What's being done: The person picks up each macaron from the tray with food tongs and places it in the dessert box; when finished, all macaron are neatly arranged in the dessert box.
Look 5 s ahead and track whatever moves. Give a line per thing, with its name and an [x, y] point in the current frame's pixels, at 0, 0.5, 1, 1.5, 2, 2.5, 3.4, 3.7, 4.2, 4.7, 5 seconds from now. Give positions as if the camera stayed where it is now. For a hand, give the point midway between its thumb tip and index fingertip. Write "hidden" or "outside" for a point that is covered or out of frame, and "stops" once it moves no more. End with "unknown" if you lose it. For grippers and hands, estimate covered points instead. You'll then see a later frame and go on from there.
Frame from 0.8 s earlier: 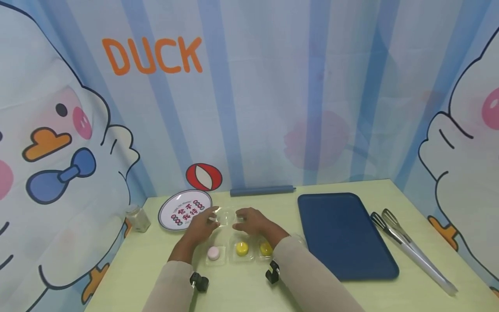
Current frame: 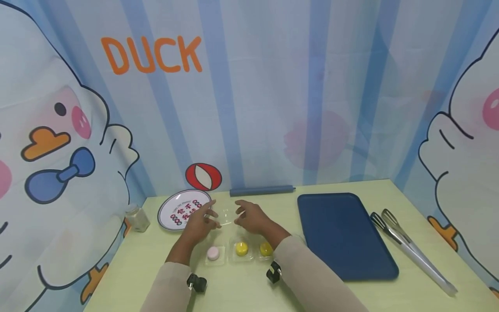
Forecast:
clear plastic dessert box lid: [225, 215] [226, 218] [223, 222] [219, 225] [220, 230] [215, 242] [215, 249] stops
left hand: [218, 207] [219, 212] [217, 215] [214, 223] [218, 223] [215, 234] [213, 242] stops
right hand: [236, 207] [235, 210] [231, 214] [228, 219] [227, 223] [222, 234] [220, 243] stops

